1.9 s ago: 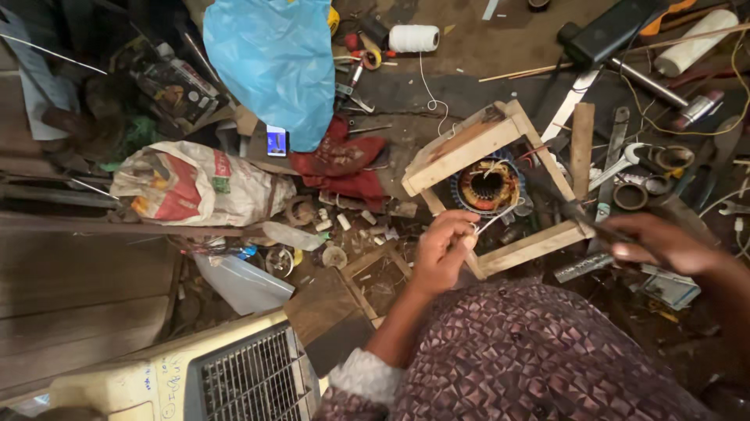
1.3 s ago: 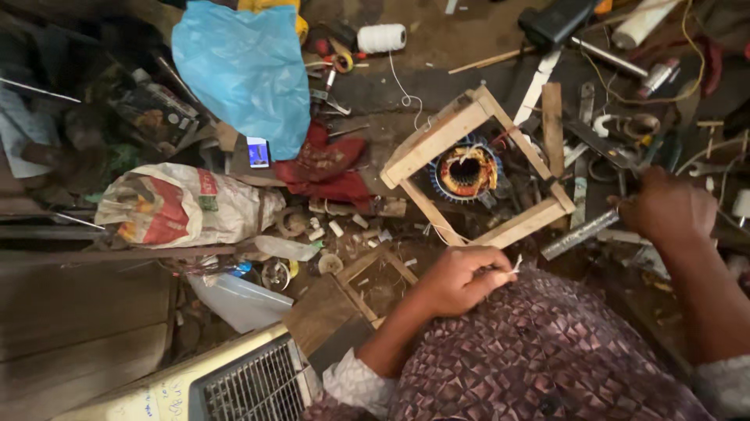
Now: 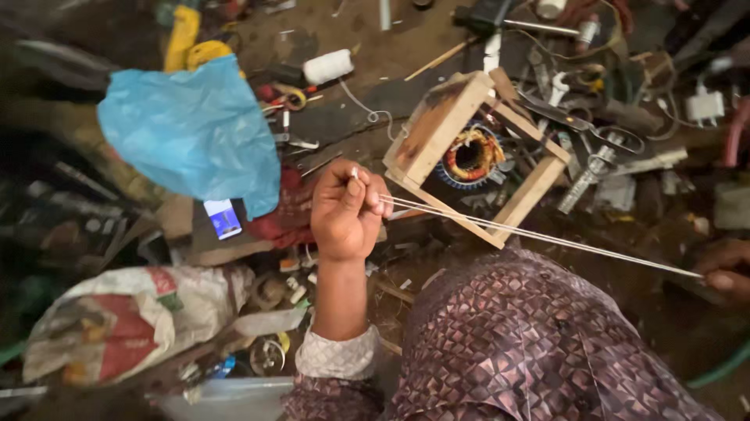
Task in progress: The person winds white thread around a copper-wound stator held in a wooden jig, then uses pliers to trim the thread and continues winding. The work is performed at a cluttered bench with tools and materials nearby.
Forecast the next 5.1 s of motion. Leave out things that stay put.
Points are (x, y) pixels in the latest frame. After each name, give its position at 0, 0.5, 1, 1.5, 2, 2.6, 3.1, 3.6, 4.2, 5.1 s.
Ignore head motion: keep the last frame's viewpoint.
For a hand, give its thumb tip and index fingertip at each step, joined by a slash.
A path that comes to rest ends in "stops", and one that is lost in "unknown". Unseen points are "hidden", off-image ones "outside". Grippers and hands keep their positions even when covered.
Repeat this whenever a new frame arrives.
length of white thread: (533, 235) (596, 173) (601, 174) (594, 139) (573, 129) (565, 125) (567, 127) (565, 127) (555, 119) hidden
left hand: (353, 180)/(359, 177) (447, 168)/(444, 153) (470, 182)/(455, 178) (463, 178)/(454, 179) (457, 172)/(447, 171) (459, 174)/(452, 172) (450, 177)/(447, 172) (439, 172)/(437, 169) (467, 188)/(453, 181) (473, 134)/(469, 86)
right hand: (695, 273)/(684, 275) (706, 223)/(700, 223) (571, 118)/(578, 91) (538, 176)/(531, 154) (466, 159)/(460, 151) (469, 162)/(465, 155) (467, 161)/(468, 155) (468, 164)/(462, 155) (476, 162)/(474, 152) (538, 196)/(547, 188)

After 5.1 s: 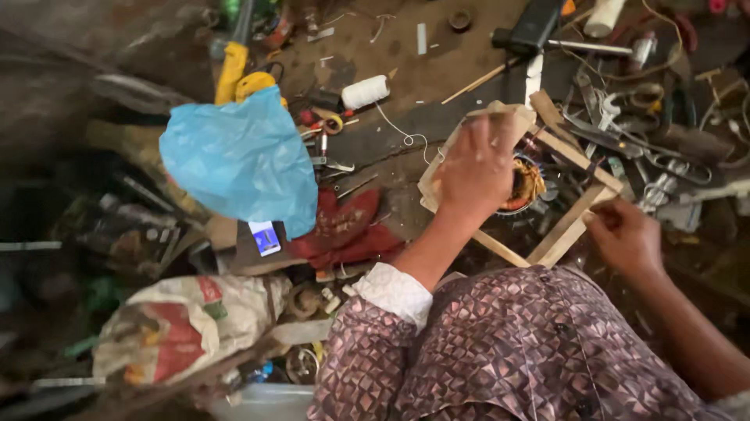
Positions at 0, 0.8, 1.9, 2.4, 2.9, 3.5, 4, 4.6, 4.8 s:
wooden jig with copper-wound stator: (521, 187) (481, 160) (448, 151) (455, 149) (471, 148) (453, 151) (427, 146) (435, 144) (446, 144)
left hand: (512, 159)/(509, 111) (424, 124)/(406, 89) (379, 118)/(366, 92) (391, 115)/(379, 88) (404, 112)/(388, 84) (390, 118)/(378, 90) (362, 114)/(356, 93) (367, 113)/(358, 89) (379, 113)/(372, 88)
right hand: (586, 219)/(595, 210) (542, 212)/(565, 196) (535, 205)/(544, 195) (564, 216)/(567, 213) (576, 211)/(576, 210) (559, 229)/(561, 228) (546, 243)/(548, 245) (545, 241)/(550, 240) (555, 235)/(558, 238)

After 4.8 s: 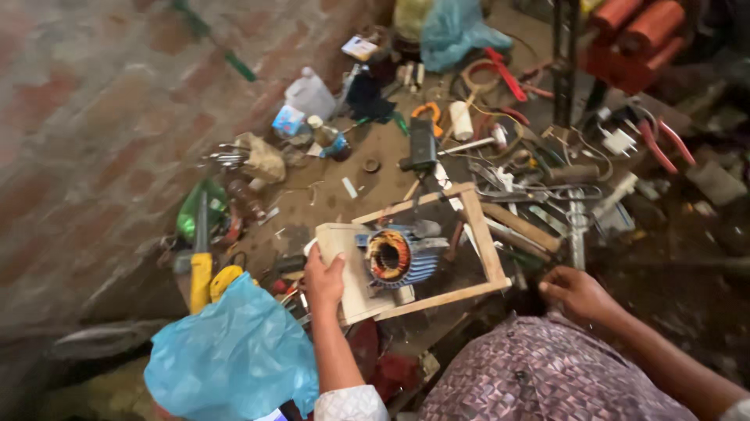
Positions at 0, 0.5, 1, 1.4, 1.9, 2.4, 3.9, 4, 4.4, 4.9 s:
wooden jig with copper-wound stator: (408, 255) (414, 253) (416, 271) (419, 287) (421, 279) (417, 270) (423, 264) (423, 260) (425, 251) (423, 244)
roll of cream masking tape: hidden hidden hidden hidden hidden hidden hidden hidden (476, 250) (464, 264)
black rectangular device: (422, 141) (422, 141) (422, 141) (428, 109) (439, 91) (440, 106) stops
thin wooden stick: (441, 144) (441, 144) (441, 144) (446, 127) (435, 119) (419, 142) stops
steel-handled hammer: (463, 147) (463, 147) (457, 146) (453, 144) (448, 143) (458, 144) stops
left hand: (341, 256)/(327, 239) (348, 251)/(333, 234) (346, 275)/(326, 258) (344, 300)/(323, 279) (343, 292)/(325, 273) (343, 279)/(324, 262) (350, 277)/(330, 259) (352, 272)/(332, 254) (358, 255)/(338, 239) (355, 244)/(338, 229)
right hand: (539, 286)/(544, 287) (553, 263)/(555, 262) (462, 185)/(449, 155) (444, 166)/(429, 155) (468, 144)/(459, 131) (537, 219)/(538, 205) unknown

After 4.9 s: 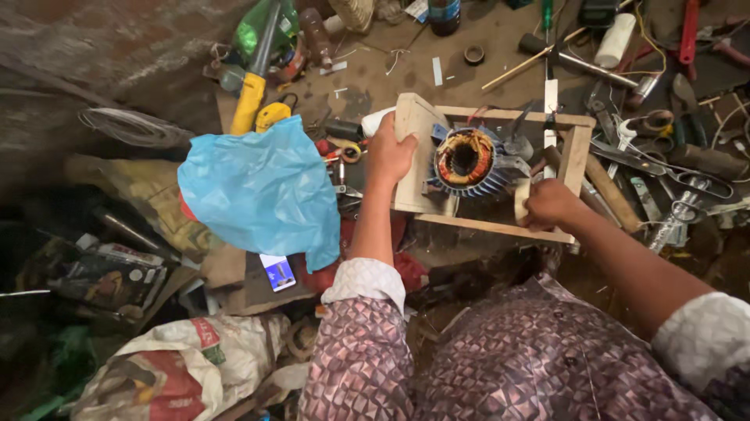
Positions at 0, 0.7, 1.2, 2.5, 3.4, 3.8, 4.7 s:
wooden jig with copper-wound stator: (485, 166) (496, 166) (506, 169) (486, 171) (530, 167) stops
roll of cream masking tape: (523, 202) (506, 208) (515, 209) stops
left hand: (415, 135)/(403, 112) (429, 135)/(409, 113) (452, 137)/(431, 113) (425, 146)/(412, 130) (418, 197)/(392, 170) (442, 268)/(422, 248) (602, 252)/(581, 214)
right hand: (522, 202)/(529, 214) (498, 199)/(501, 206) (519, 208)/(532, 197) (575, 319)/(587, 319) (612, 288)/(619, 286) (623, 184)/(628, 178) (629, 200)/(630, 184)

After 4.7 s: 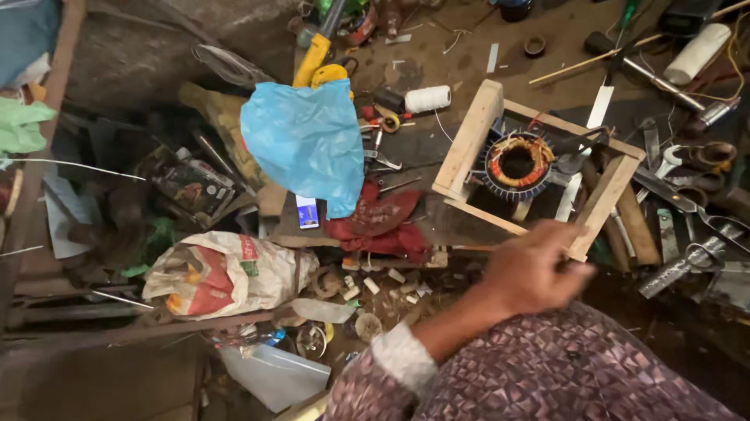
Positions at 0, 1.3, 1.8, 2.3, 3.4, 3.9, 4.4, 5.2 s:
wooden jig with copper-wound stator: (530, 170) (530, 170) (530, 170) (530, 170) (530, 170) (532, 177) (510, 175) (483, 171)
length of white thread: hidden (671, 286) (565, 280) (554, 277) (553, 261) (597, 294) (612, 263) hidden
left hand: (586, 270)/(581, 230) (530, 259)/(527, 262) (562, 280)/(552, 275) (526, 273)/(529, 272) (538, 251)/(525, 252) (478, 182)/(461, 136) (444, 169)/(433, 132) (406, 155)/(401, 129)
right hand: (680, 237)/(691, 221) (741, 325)/outside (575, 297)/(584, 280) (573, 289)/(581, 280) (572, 280)/(576, 275) (625, 265)/(626, 256) (661, 252)/(652, 241) (550, 239)/(568, 253)

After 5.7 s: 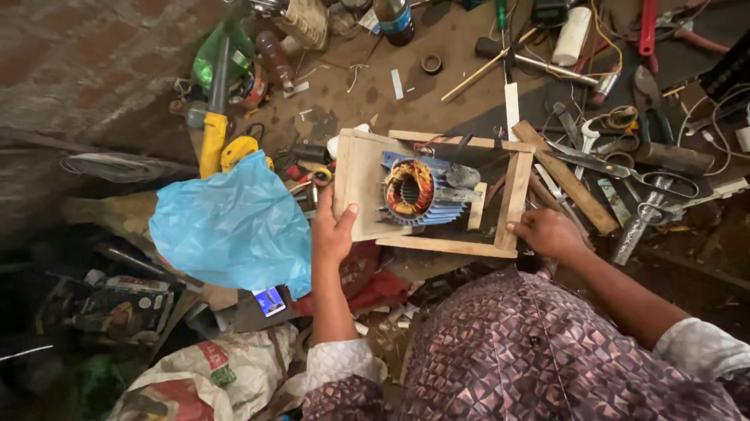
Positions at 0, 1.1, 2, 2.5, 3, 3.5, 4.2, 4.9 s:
wooden jig with copper-wound stator: (427, 193) (447, 186) (452, 181) stops
length of white thread: hidden (530, 241) (553, 231) (570, 243) (523, 262) (578, 277) hidden hidden
left hand: (352, 206)/(336, 180) (393, 214)/(362, 189) (401, 215)/(372, 190) (441, 230)/(413, 203) (504, 264)/(504, 259) (454, 172)/(456, 154) (448, 138)/(460, 131) (479, 147)/(486, 146)
right hand: (508, 226)/(523, 229) (527, 199)/(535, 202) (567, 189)/(563, 183) (599, 213)/(592, 205) (553, 275)/(546, 258) (615, 236)/(604, 229) (478, 183)/(490, 159) (503, 163)/(510, 155)

